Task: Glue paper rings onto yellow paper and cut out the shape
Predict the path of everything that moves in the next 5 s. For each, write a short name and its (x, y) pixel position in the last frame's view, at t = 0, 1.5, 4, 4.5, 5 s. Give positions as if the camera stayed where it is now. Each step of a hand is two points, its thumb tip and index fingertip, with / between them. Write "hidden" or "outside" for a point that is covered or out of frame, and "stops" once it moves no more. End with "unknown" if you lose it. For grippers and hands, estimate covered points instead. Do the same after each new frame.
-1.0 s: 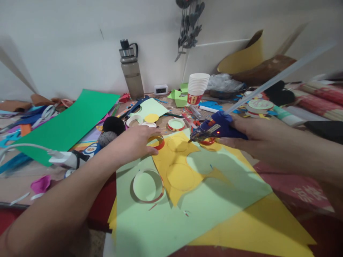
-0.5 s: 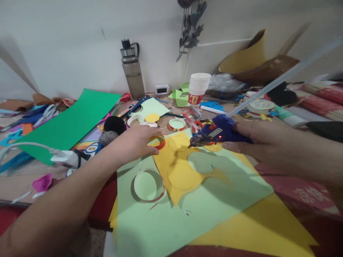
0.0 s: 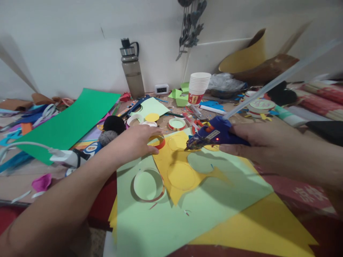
blue hot glue gun: hidden (197, 132) (218, 124) (218, 128) (218, 132)

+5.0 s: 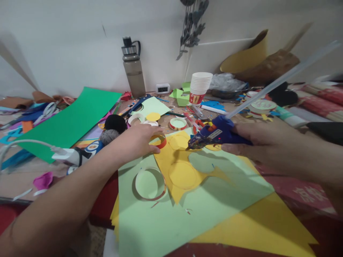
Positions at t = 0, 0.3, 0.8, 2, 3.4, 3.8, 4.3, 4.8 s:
blue hot glue gun: (219, 132) (211, 133) (216, 122) (245, 93) (243, 93) stops
red paper cup ring: (158, 141) (158, 141) (158, 141) (178, 129) (184, 141) stops
left hand: (160, 149)/(165, 133) (160, 149)/(165, 133) (161, 148)/(165, 132) (184, 140)/(184, 121) (196, 145)/(194, 133) (196, 144)/(192, 132) (192, 146)/(188, 130) (189, 138)/(193, 127)
right hand: (215, 142)/(233, 147) (212, 143)/(230, 150) (210, 136)/(220, 142) (235, 106)/(246, 108) (230, 107)/(242, 110) stops

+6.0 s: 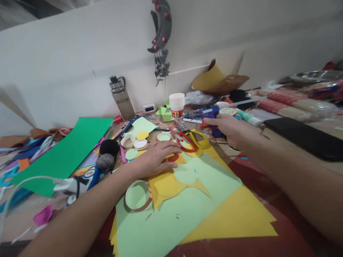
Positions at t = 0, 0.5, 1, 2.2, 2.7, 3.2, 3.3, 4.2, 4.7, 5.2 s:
left hand: (178, 165)/(182, 154) (163, 163)/(162, 143) (150, 173)/(149, 155) (152, 174)/(149, 161) (153, 176)/(153, 156) (153, 175)/(153, 156) (153, 175)/(152, 157) (153, 173)/(153, 156) (152, 174)/(153, 155) (166, 162)/(167, 148)

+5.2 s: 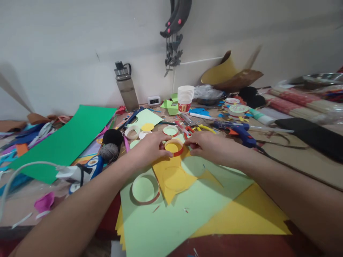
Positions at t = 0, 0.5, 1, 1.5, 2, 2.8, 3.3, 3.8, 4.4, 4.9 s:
yellow paper scrap with circular cutouts: (173, 171) (173, 171) (173, 171) (175, 174) (177, 174) (178, 171) stops
left hand: (173, 155)/(174, 141) (171, 150)/(170, 140) (171, 152)/(172, 143) (157, 147)/(158, 147) (153, 153)/(157, 150) (169, 142)/(168, 139) (175, 151)/(178, 143) (177, 150)/(177, 139) (177, 152)/(175, 137) (174, 152)/(173, 142)
right hand: (192, 150)/(187, 151) (185, 137)/(181, 140) (180, 142)/(179, 143) (171, 169)/(160, 146) (172, 168)/(160, 143) (179, 143)/(170, 127) (180, 139)/(172, 123) (180, 139)/(172, 124) (183, 134)/(176, 129) (182, 143)/(180, 146)

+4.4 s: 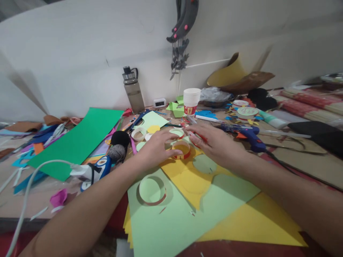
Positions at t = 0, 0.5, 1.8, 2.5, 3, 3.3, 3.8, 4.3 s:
left hand: (183, 154)/(181, 139) (180, 154)/(179, 144) (165, 152)/(167, 151) stops
right hand: (190, 136)/(182, 131) (188, 145)/(186, 148) (184, 153)/(173, 141) (182, 171)/(171, 147) (180, 171)/(169, 148) (183, 165)/(172, 145) (194, 141)/(193, 145) (193, 143)/(192, 148)

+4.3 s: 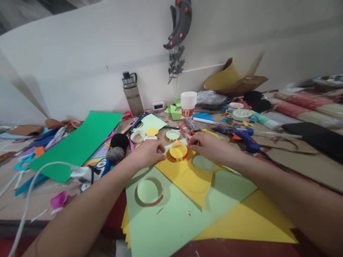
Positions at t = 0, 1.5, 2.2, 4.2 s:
blue hot glue gun: (243, 133) (243, 133) (243, 133) (234, 104)
red paper cup ring: (178, 152) (177, 144) (195, 142) (161, 150)
yellow paper scrap with circular cutouts: (186, 172) (186, 160) (179, 162) (175, 161)
left hand: (164, 156)/(164, 153) (176, 139)/(179, 136) (173, 139)/(168, 141) (160, 141)/(155, 142)
right hand: (190, 145)/(190, 150) (181, 148)/(177, 142) (186, 133)/(186, 132) (229, 122)/(233, 120)

